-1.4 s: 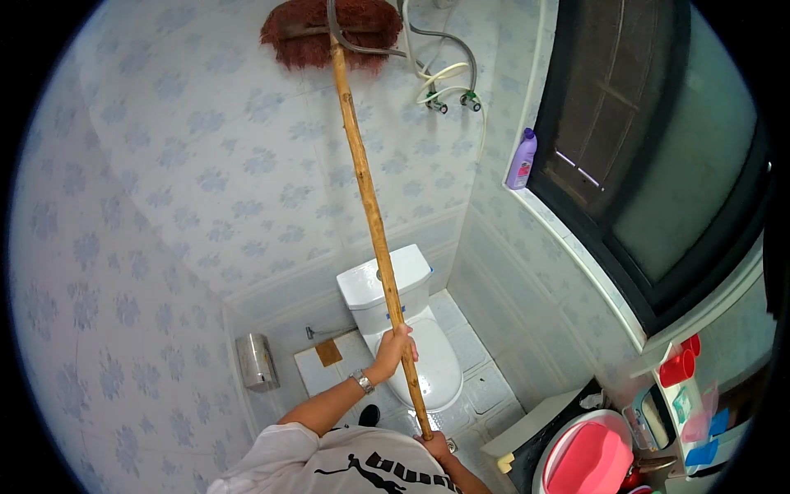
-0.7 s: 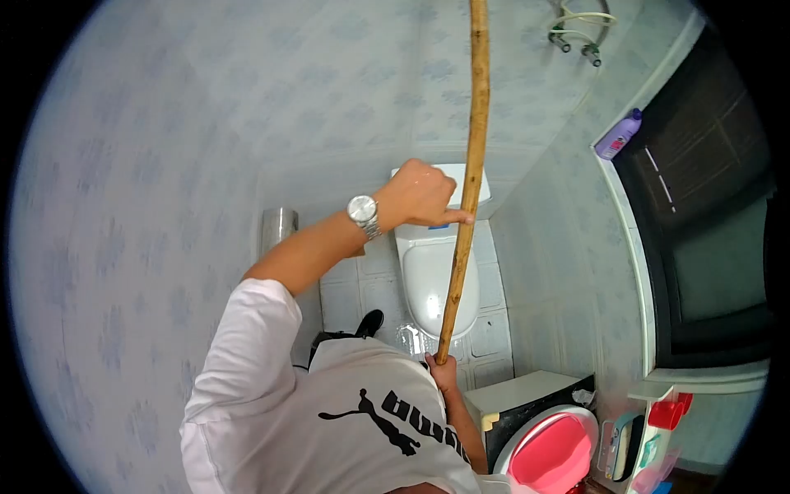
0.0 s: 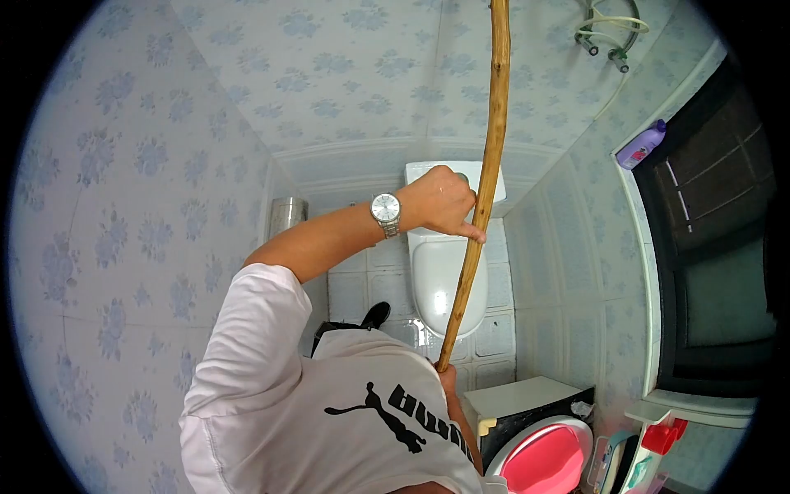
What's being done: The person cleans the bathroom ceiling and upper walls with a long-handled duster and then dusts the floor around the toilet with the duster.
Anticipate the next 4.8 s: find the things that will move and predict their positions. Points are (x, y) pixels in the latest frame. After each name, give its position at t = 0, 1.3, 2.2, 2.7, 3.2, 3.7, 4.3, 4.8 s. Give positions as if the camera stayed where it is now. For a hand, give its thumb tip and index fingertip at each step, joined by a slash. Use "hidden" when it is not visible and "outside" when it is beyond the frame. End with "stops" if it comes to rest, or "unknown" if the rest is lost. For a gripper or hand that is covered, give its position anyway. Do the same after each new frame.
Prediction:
long wooden-handled duster with reddish-brown head: (497, 117) (477, 151) (431, 201) (453, 266) (466, 280) (424, 300) (487, 301) (434, 301)
left hand: (480, 242)/(447, 205) (482, 226)/(472, 240) (453, 268)/(452, 275) (457, 338)/(452, 343) (469, 331)/(465, 336) (435, 352)/(432, 357) (486, 351)/(482, 354) (444, 341)/(441, 346)
right hand: (428, 362)/(432, 369) (414, 385)/(420, 387) (415, 415)/(416, 414) (403, 469)/(405, 471) (421, 484)/(423, 487) outside outside outside

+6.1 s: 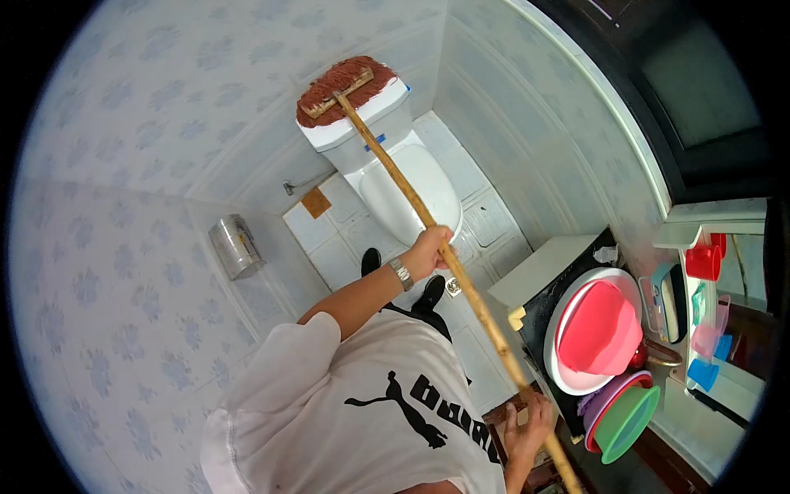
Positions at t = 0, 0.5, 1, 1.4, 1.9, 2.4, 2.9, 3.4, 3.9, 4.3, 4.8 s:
long wooden-handled duster with reddish-brown head: (420, 210) (400, 172) (331, 187) (305, 219) (321, 220) (345, 247) (324, 241) (340, 229) (337, 231) (330, 233) (329, 224)
left hand: (450, 231)/(449, 237) (443, 176)/(442, 190) (377, 179)/(378, 183) (330, 193)/(335, 200) (333, 193)/(342, 200) (354, 215)/(362, 222) (317, 214)/(321, 219) (335, 211)/(338, 213) (332, 213)/(336, 215) (327, 218)/(331, 218) (334, 207)/(338, 211)
right hand: (509, 408)/(525, 401) (586, 405)/(587, 355) (518, 480)/(529, 459) (436, 446)/(445, 436) (376, 371)/(385, 368) (366, 358)/(377, 354) (373, 296)/(383, 293) (399, 262)/(400, 263) (388, 258)/(383, 259) (376, 254)/(377, 258) (382, 287)/(386, 280)

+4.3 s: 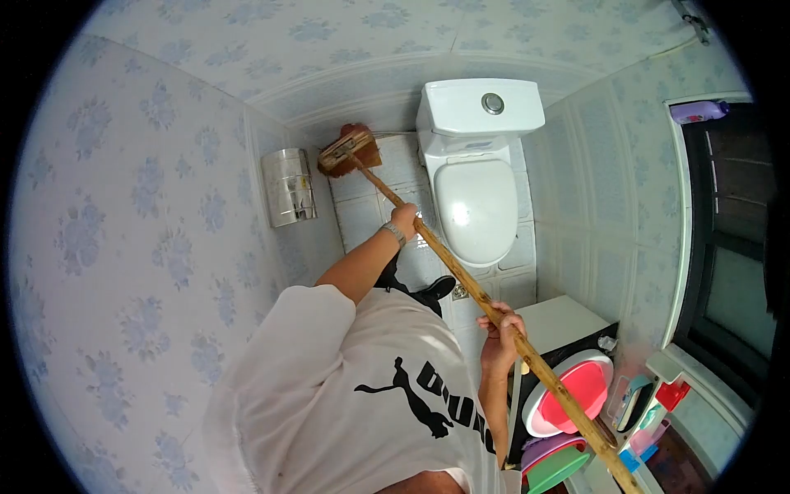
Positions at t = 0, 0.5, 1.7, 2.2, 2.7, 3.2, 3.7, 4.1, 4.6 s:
long wooden-handled duster with reddish-brown head: (434, 243) (443, 238) (447, 247) (448, 265) (435, 256) (429, 271) (437, 275) (433, 266) (453, 263)
left hand: (415, 208)/(416, 208) (431, 203)/(428, 206) (437, 206)/(437, 208) (437, 226)/(439, 227) (427, 210)/(425, 212) (414, 229)/(413, 231) (419, 222)/(416, 229) (416, 209)/(414, 217) (444, 217)/(440, 220)
right hand: (510, 319)/(503, 317) (519, 361)/(514, 349) (494, 358)/(496, 353) (491, 378)/(494, 373) (466, 364)/(471, 357) (488, 374)/(490, 370) (478, 392)/(490, 377) (464, 363)/(469, 365) (475, 370)/(480, 368)

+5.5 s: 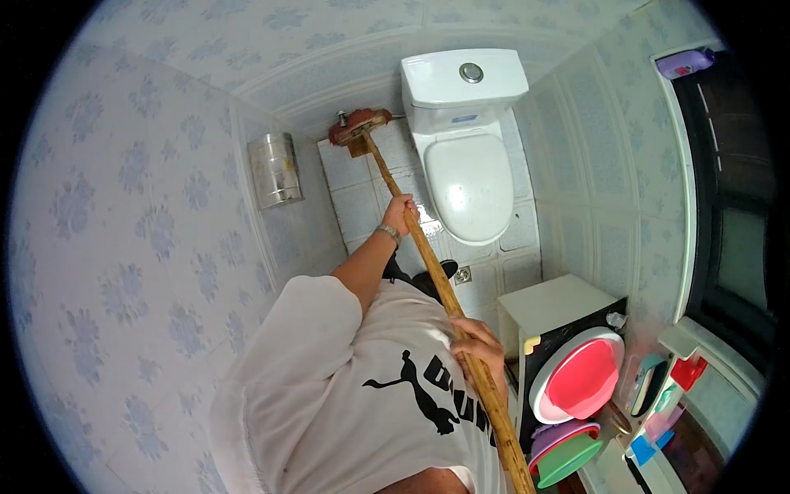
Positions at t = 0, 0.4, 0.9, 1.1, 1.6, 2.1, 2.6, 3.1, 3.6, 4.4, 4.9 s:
long wooden-handled duster with reddish-brown head: (420, 240) (434, 243) (419, 241) (427, 240) (433, 246) (428, 251) (440, 245) (427, 238) (421, 248) (446, 260) (481, 303)
left hand: (412, 195)/(405, 200) (427, 200)/(420, 205) (410, 200)/(406, 203) (420, 197)/(414, 201) (430, 208)/(426, 210) (423, 214)/(418, 216) (432, 200)/(427, 200) (420, 196)/(415, 199) (409, 205)/(405, 206) (436, 210)/(432, 213) (460, 254)/(457, 254)
right hand: (450, 352)/(455, 347) (463, 357)/(465, 350) (454, 344)/(459, 342) (457, 345)/(460, 343) (454, 358)/(459, 356) (453, 350)/(458, 349) (456, 351)/(468, 326) (455, 343)/(461, 329) (464, 346)/(469, 334) (469, 359)/(476, 350) (527, 381)/(528, 374)

